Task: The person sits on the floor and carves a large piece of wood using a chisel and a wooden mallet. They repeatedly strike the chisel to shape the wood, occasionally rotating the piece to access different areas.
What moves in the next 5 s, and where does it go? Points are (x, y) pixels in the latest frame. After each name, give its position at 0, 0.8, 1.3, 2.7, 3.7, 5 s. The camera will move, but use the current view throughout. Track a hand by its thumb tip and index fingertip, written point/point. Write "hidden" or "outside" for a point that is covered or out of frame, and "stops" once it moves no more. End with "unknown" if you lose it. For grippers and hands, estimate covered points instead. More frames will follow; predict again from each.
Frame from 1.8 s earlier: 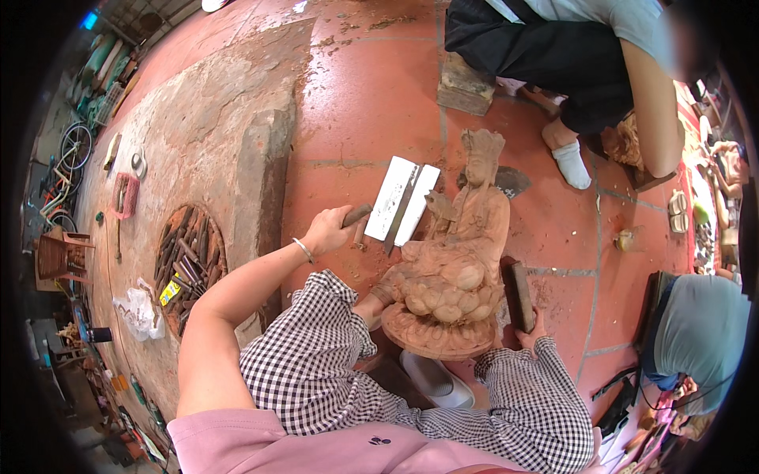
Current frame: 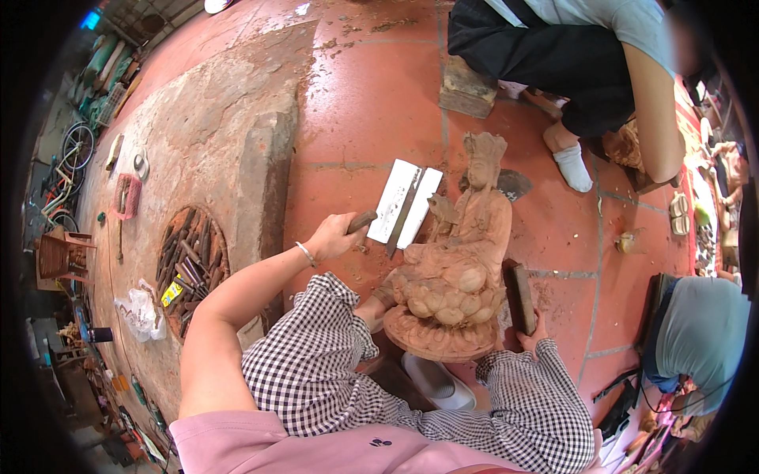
wooden-handled chisel: (358, 223) (364, 227) (357, 223) (377, 248) (395, 343) (200, 234)
left hand: (365, 228)/(361, 227) (369, 241)/(376, 229) (365, 231)/(360, 228) (385, 257)/(377, 257) (387, 340)/(433, 324) (195, 244)/(194, 237)
right hand: (517, 333)/(535, 309) (516, 331)/(534, 310) (502, 329)/(520, 311) (504, 330)/(519, 305) (511, 332)/(526, 309) (518, 335)/(536, 319)

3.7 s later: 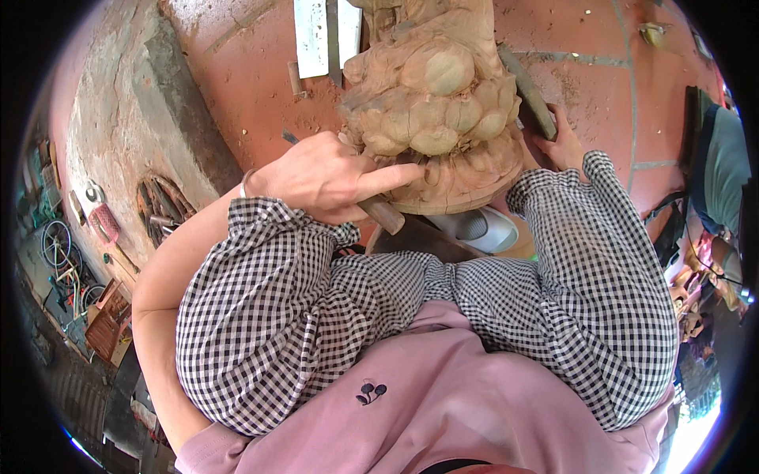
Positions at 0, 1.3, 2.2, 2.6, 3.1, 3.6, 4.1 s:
wooden-handled chisel: (374, 207) (164, 201) hidden hidden hidden hidden hidden
dark wooden block mallet: (528, 92) (544, 93) (562, 96) (554, 100) (549, 100) (546, 104) (542, 95)
flat steel carving knife: (333, 33) (333, 33) (333, 33) (333, 33) (334, 23) (336, 15) hidden
left hand: (364, 205)/(415, 162) (165, 214)/(162, 209) (248, 91)/(245, 90) (333, 59)/(320, 57) (347, 58)/(325, 48) (349, 49)/(333, 32) (356, 38)/(343, 24)
right hand: (535, 137)/(544, 104) (543, 137)/(559, 115) (573, 103)/(568, 107) (565, 122)/(564, 109) (562, 121)/(564, 110) stops

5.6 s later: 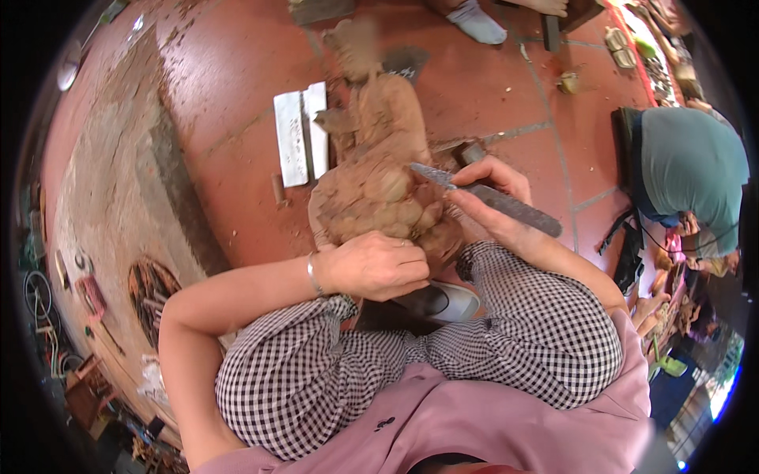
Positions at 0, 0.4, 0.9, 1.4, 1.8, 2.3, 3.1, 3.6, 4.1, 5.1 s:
flat steel carving knife: (498, 200) (481, 202) (491, 212) (497, 211) (487, 209) (480, 207) (479, 193) (474, 187) (484, 203) (481, 205)
left hand: (421, 287)/(411, 276) (423, 282)/(413, 275) (403, 295)/(414, 289) (397, 292)/(403, 287) stops
right hand: (454, 196)/(455, 183) (451, 199)/(438, 182) (452, 221)/(452, 216) (464, 225)/(462, 219) (455, 240)/(461, 237) (447, 236)/(450, 233) (453, 228)/(454, 227) (451, 222)/(449, 221) (454, 225)/(452, 225) (453, 233)/(452, 230)

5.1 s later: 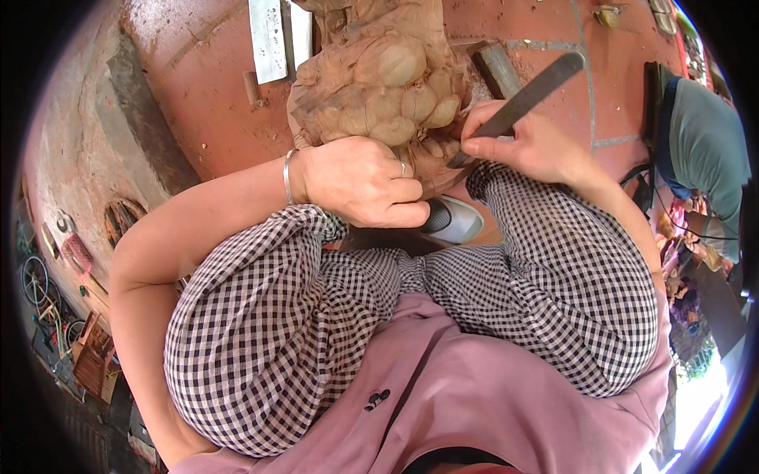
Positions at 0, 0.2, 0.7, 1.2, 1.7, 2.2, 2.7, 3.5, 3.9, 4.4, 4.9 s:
carved wooden Buddha statue: (379, 63) (381, 62) (381, 64) (389, 68) (388, 74) (384, 76) (387, 76) (384, 78) (374, 76) (362, 85) (370, 59)
flat steel carving knife: (517, 108) (517, 90) (510, 108) (524, 103) (521, 101) (515, 112) (519, 106) (499, 136) (436, 162) (392, 144) (415, 128)
left hand: (395, 207)/(406, 201) (395, 207)/(407, 202) (388, 208)/(401, 203) (372, 106)/(383, 75) (358, 99)/(367, 46) (362, 104)/(364, 47) (362, 103)/(363, 47) (363, 102)/(362, 45) (353, 96)/(360, 47) (348, 91)/(357, 47) (358, 99)/(367, 51)
right hand: (469, 139)/(468, 136) (469, 135)/(472, 137) (463, 144)/(461, 138) (468, 139)/(469, 140) (470, 144)/(474, 139) (461, 149)/(468, 145) (462, 152)/(464, 145) (465, 177)/(463, 145) (441, 155)/(435, 141) (437, 143)/(438, 130) (430, 161)/(422, 147)

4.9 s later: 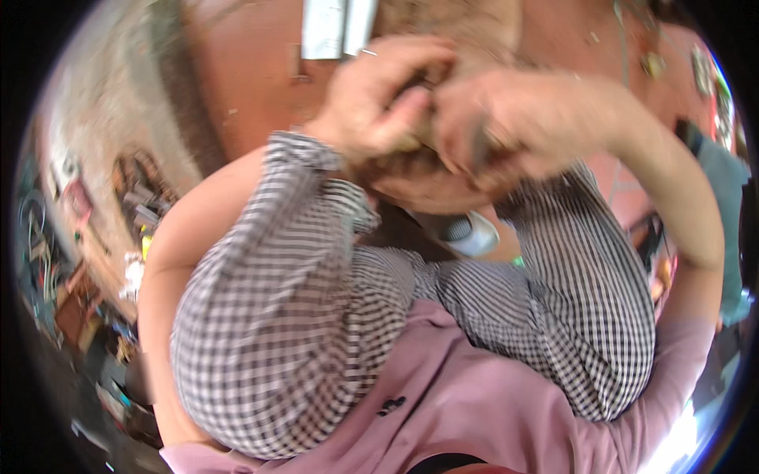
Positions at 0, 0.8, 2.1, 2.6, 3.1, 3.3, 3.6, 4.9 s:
carved wooden Buddha statue: (448, 65) (452, 41) (477, 41) (474, 38) (467, 53) (449, 65) (456, 68) (418, 78)
flat steel carving knife: (479, 145) (520, 94) (639, 28) (635, 43) (616, 61) (595, 56) (593, 83) (476, 114)
left hand: (425, 100)/(447, 56) (458, 94)/(473, 60) (383, 90)/(382, 62) (387, 79)/(387, 66) (383, 84)/(386, 63) (368, 109)/(368, 75) stops
right hand: (486, 179)/(482, 164) (490, 153)/(484, 137) (621, 24)/(602, 14) (593, 63)/(595, 38) (585, 77)/(574, 59) (550, 87)/(535, 69) (547, 115)/(536, 90) (464, 179)/(460, 160)

